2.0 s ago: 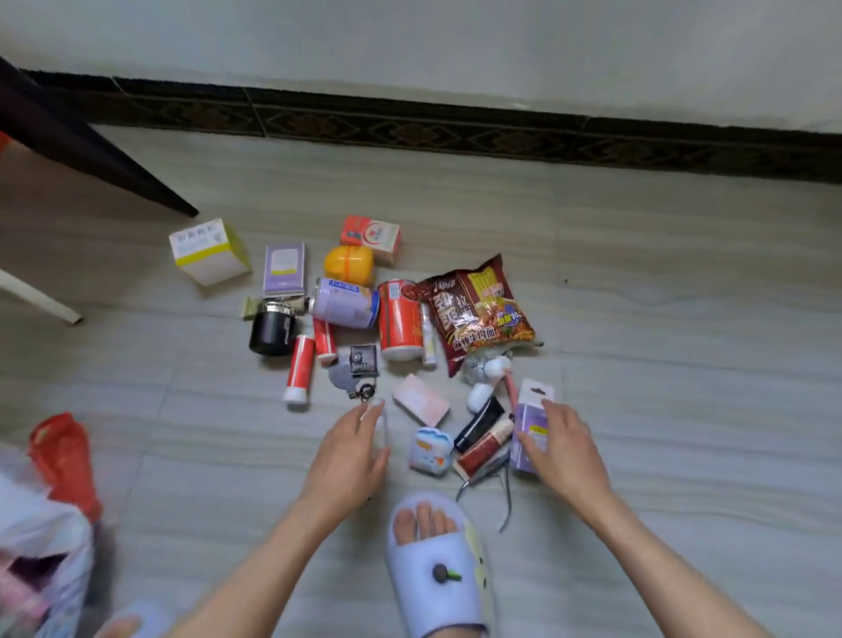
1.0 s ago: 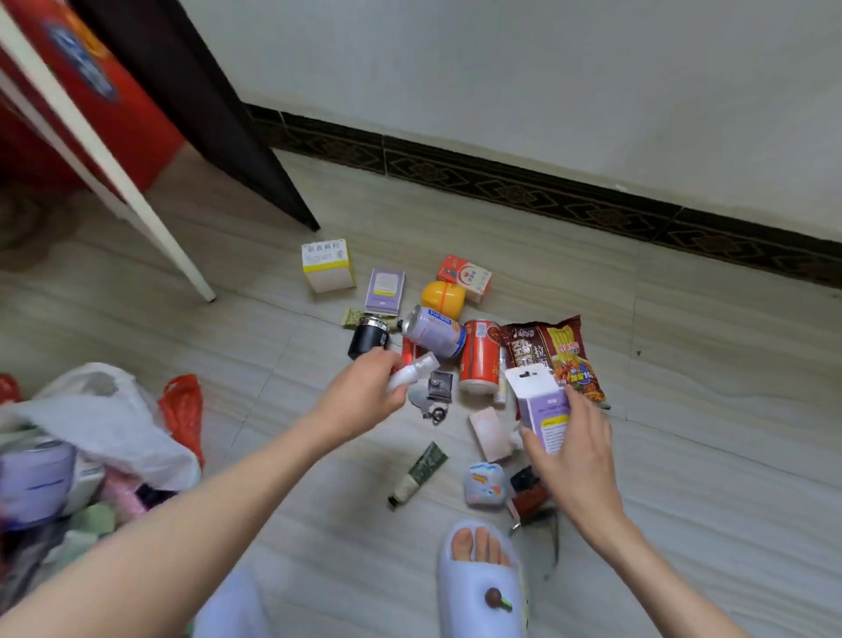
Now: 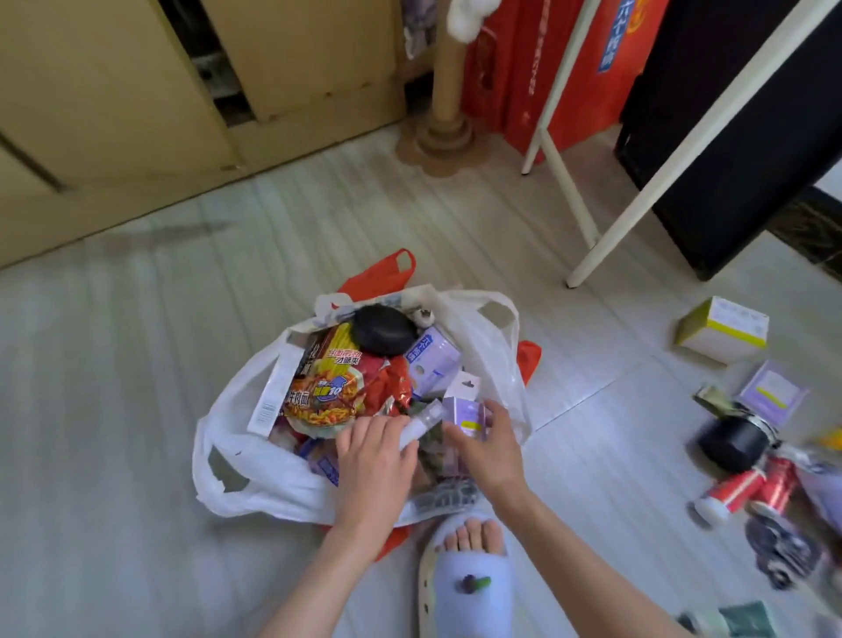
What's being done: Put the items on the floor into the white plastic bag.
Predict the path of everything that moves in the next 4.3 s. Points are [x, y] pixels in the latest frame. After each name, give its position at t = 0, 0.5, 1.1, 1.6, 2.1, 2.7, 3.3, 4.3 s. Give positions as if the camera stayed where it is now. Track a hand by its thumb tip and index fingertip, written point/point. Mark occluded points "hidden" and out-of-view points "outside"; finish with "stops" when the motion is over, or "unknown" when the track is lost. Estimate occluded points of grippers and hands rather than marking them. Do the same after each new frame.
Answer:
purple box with white hang tab: [462, 410] [439, 431] [441, 435] stops
red tube with white cap: [730, 495] [730, 495] [730, 495] [730, 495] [730, 495] [730, 495] [722, 495] [327, 472]
small pink box: outside outside outside outside outside outside [817, 586] [427, 445]
left hand: [414, 443]/[408, 430] [409, 458]/[403, 430] [412, 456]/[401, 450] [487, 456]/[482, 409] [780, 510]/outside [732, 535]/[710, 481] [726, 494]/[730, 468] [331, 481]/[321, 446]
right hand: [443, 426]/[463, 410] [455, 427]/[457, 408] [458, 462]/[449, 443] [560, 473]/[552, 420] outside outside [834, 604]/outside [429, 459]/[445, 443]

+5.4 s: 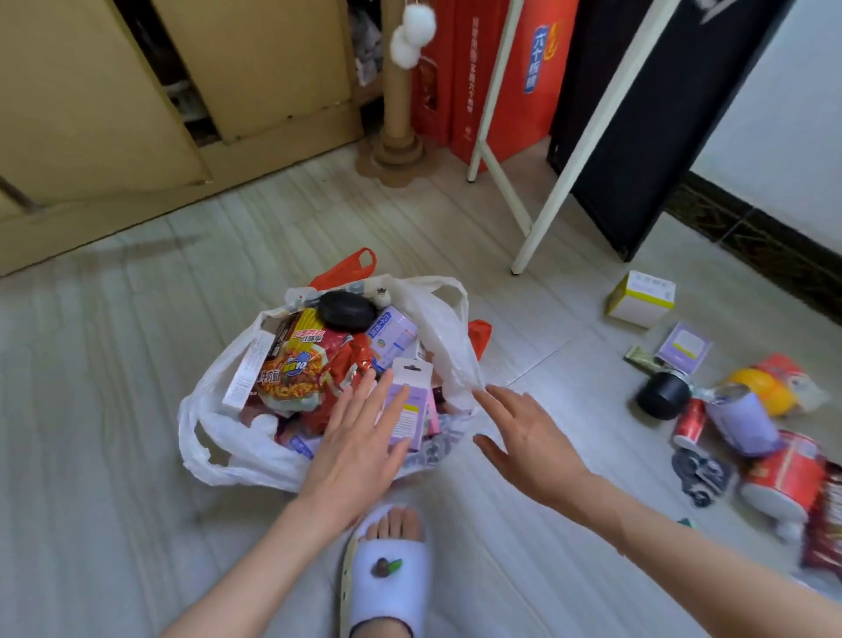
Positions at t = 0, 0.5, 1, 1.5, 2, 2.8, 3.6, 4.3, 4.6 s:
green hand cream tube: [673, 535] [673, 535] [670, 537] [661, 525] [525, 435] [313, 449] [272, 416] hidden hidden
reddish-brown cream tube: outside outside outside outside [634, 459] [390, 390] [371, 401] [376, 409] [376, 409]
left hand: [405, 436]/[401, 388] [669, 525]/[671, 490] [657, 556]/[647, 520] [647, 531]/[641, 514] [506, 454]/[503, 432] [304, 479]/[291, 459] [275, 423]/[268, 406] [479, 443]/[477, 391] [635, 469]/[637, 420]
right hand: [479, 452]/[478, 403] outside/[841, 530] outside outside [628, 455]/[632, 460] [390, 394]/[395, 403] [380, 393]/[376, 382] [544, 460]/[535, 408] [749, 516]/[745, 474]

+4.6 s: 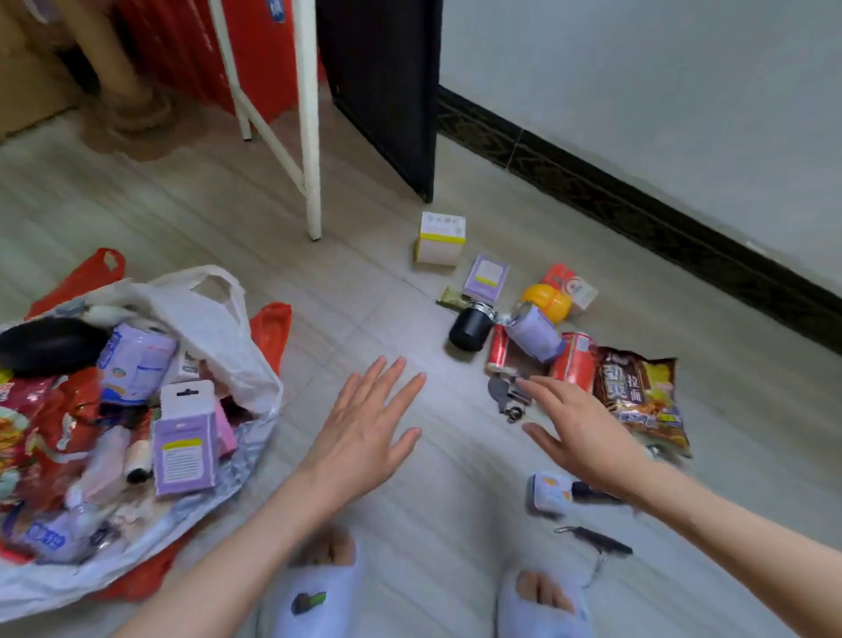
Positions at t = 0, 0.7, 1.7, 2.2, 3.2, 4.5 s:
light blue cartoon case: [551, 493] [561, 489] [352, 442] [68, 483] hidden hidden
black-handled metal tool: [597, 542] [592, 538] [478, 425] [178, 408] [95, 443] hidden
left hand: [416, 427]/[416, 374] [534, 538]/[556, 508] [352, 466]/[354, 426] [72, 506]/[43, 470] [45, 562]/[34, 520] [485, 438]/[502, 400]
right hand: [525, 431]/[522, 391] [613, 581]/[605, 550] [472, 434]/[478, 433] [198, 412]/[200, 412] [146, 443]/[146, 407] [602, 544]/[611, 508]

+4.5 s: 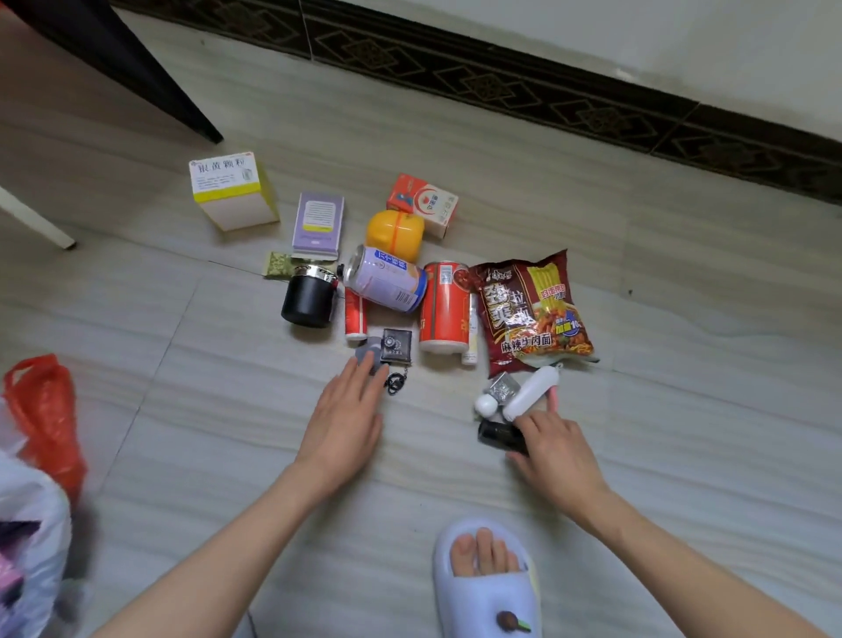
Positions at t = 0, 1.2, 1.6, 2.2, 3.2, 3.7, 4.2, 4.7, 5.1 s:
dark square keychain: [392, 351] [197, 472] outside outside outside stops
black cosmetic tube: [503, 437] [320, 435] outside outside outside stops
black jar with silver rim: [309, 296] [309, 296] [309, 296] [309, 296] [309, 296] [309, 296] [309, 296] [157, 392] outside
lavender drink can: [385, 279] [385, 279] [385, 279] [385, 279] [385, 279] [385, 279] [375, 276] [277, 323] outside
left hand: [368, 425]/[377, 373] [199, 498]/[183, 444] outside outside outside [311, 352]/[299, 295] [321, 314]/[290, 270] [172, 415]/[136, 373] outside
right hand: [521, 493]/[523, 452] [313, 461]/[307, 421] outside outside [188, 434]/[175, 374] [439, 281]/[449, 253] [367, 295]/[382, 237] [260, 357]/[287, 307] outside

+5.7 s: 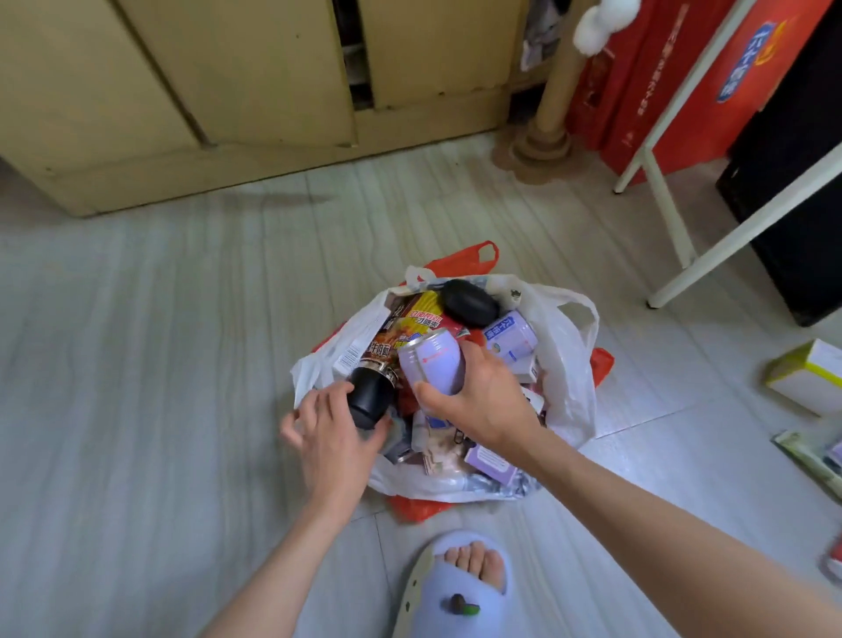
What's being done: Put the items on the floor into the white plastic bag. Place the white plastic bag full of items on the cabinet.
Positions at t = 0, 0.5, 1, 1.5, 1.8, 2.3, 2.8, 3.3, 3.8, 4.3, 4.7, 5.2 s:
black jar with silver rim: [370, 393] [334, 413] [334, 413] hidden hidden hidden hidden hidden hidden hidden hidden hidden
lavender drink can: [433, 366] [372, 398] [368, 400] [381, 393] stops
white plastic bag: [445, 388] [445, 388] [445, 385] [446, 389] [448, 388] [461, 391] [460, 425] [455, 319] hidden hidden hidden hidden
left hand: [383, 422]/[348, 393] [327, 428]/[309, 415] [306, 407]/[308, 402] [387, 418]/[380, 400] [387, 410]/[377, 391] [350, 393]/[352, 414] [300, 381]/[319, 400] [248, 290]/[266, 310] unknown
right hand: [417, 378]/[452, 359] [358, 404]/[391, 368] [371, 412]/[386, 378] [564, 359]/[568, 360] [572, 321]/[584, 325] [599, 290]/[610, 308] [631, 333]/[636, 367] [657, 155]/[662, 174] unknown

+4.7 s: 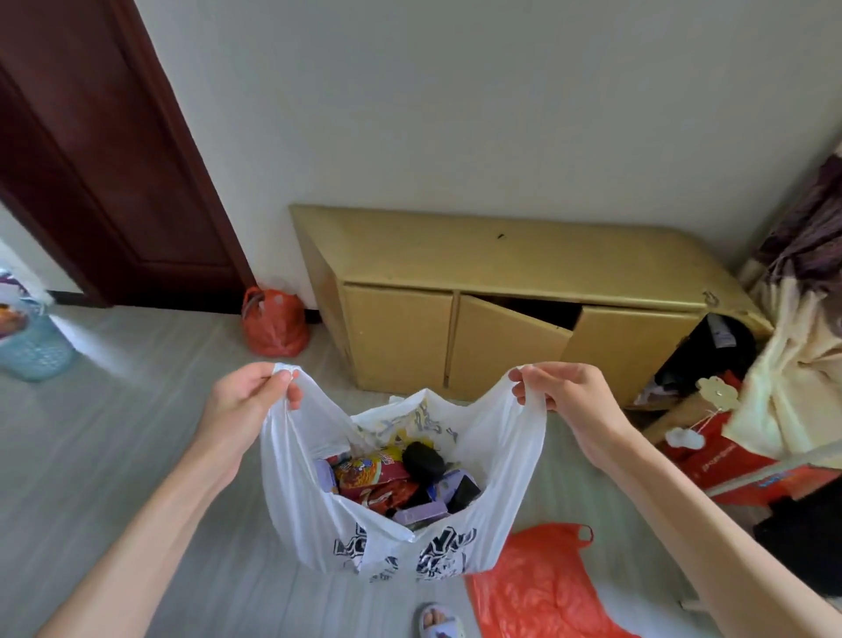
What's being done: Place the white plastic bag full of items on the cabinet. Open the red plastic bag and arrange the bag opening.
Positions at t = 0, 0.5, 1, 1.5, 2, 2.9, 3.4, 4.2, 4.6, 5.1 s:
white plastic bag: [401, 489] [374, 299] [384, 161] [423, 125] [433, 127] [422, 149] [418, 141] hidden hidden hidden
left hand: [289, 372]/[301, 387] [295, 208]/[306, 215] [341, 68]/[348, 70] [381, 50]/[388, 53] [389, 61]/[395, 62] [382, 96]/[376, 109] [458, 166]/[466, 150] [509, 435]/[552, 432] outside outside
right hand: [524, 368]/[508, 380] [465, 199]/[451, 204] [474, 64]/[459, 67] [487, 51]/[477, 55] [490, 63]/[481, 65] [493, 107]/[495, 123] [496, 179]/[521, 166] [526, 537]/[581, 587] outside outside

